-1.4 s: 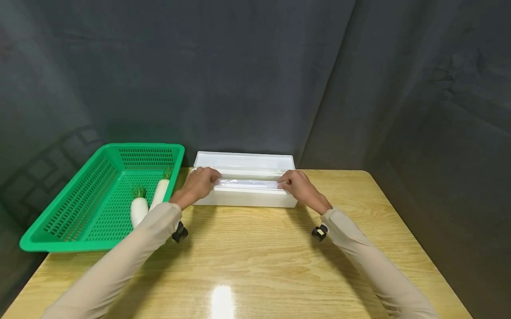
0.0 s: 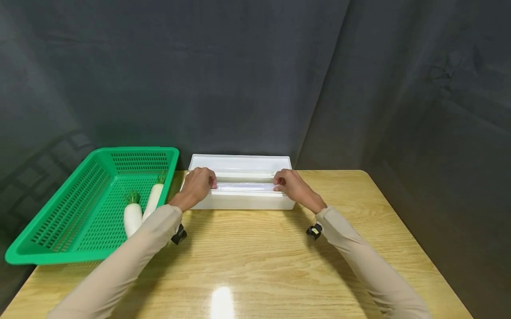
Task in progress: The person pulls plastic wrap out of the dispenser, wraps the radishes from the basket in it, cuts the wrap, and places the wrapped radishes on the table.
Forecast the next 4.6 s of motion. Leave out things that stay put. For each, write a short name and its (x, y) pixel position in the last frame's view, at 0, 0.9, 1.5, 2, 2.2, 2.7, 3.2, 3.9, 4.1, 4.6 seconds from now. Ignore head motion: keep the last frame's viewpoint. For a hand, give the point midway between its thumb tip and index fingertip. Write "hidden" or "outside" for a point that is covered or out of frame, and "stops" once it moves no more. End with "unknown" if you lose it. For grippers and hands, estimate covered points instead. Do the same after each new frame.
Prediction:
right hand: (278, 189) (276, 187) (278, 188) (275, 185) (274, 185) (272, 186) (270, 186) (273, 186) (268, 185) (267, 185)

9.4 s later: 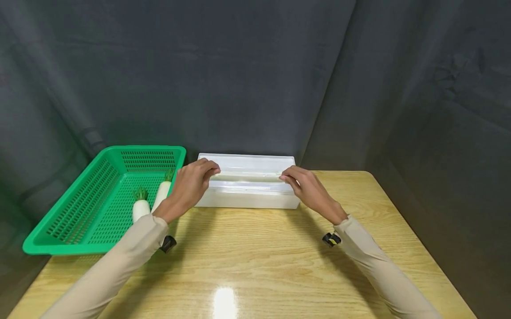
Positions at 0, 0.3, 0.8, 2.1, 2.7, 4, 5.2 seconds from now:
left hand: (220, 172) (219, 172) (220, 174) (219, 172) (217, 169) (215, 164) (213, 161)
right hand: (284, 180) (285, 180) (287, 181) (291, 182) (291, 179) (297, 176) (301, 176)

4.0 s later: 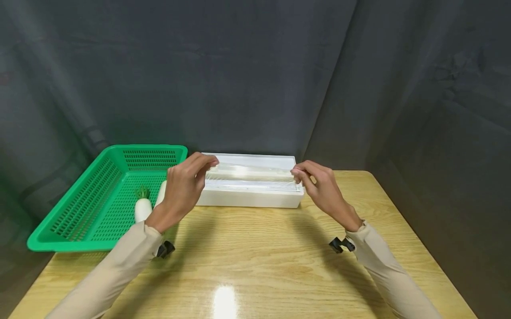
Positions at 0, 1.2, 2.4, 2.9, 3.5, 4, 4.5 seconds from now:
right hand: (297, 175) (301, 175) (305, 173) (307, 176) (308, 177) (310, 180) (312, 183)

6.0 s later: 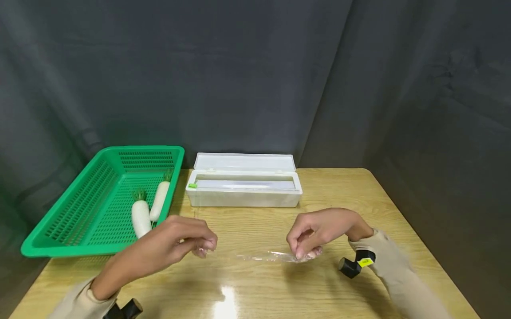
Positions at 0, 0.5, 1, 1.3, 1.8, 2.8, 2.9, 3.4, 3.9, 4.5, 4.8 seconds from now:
clear plastic wrap sheet: (248, 225) (246, 236) (246, 236) (245, 237) (245, 238) (244, 240) (244, 241) (245, 245) stops
left hand: (214, 252) (219, 278) (218, 286) (217, 289) (214, 298) (218, 284) (217, 279) (210, 268) (207, 267) (205, 237) (203, 225)
right hand: (306, 260) (294, 281) (289, 290) (288, 293) (290, 291) (292, 293) (291, 289) (266, 250) (255, 232) (250, 221) (247, 217)

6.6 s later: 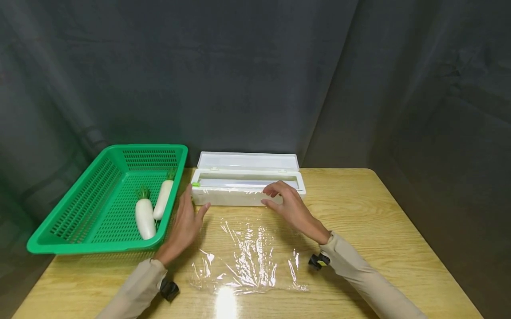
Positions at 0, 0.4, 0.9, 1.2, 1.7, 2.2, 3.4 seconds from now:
right hand: (265, 199) (268, 196) (275, 192) (279, 190) (289, 186) (295, 183) (295, 189)

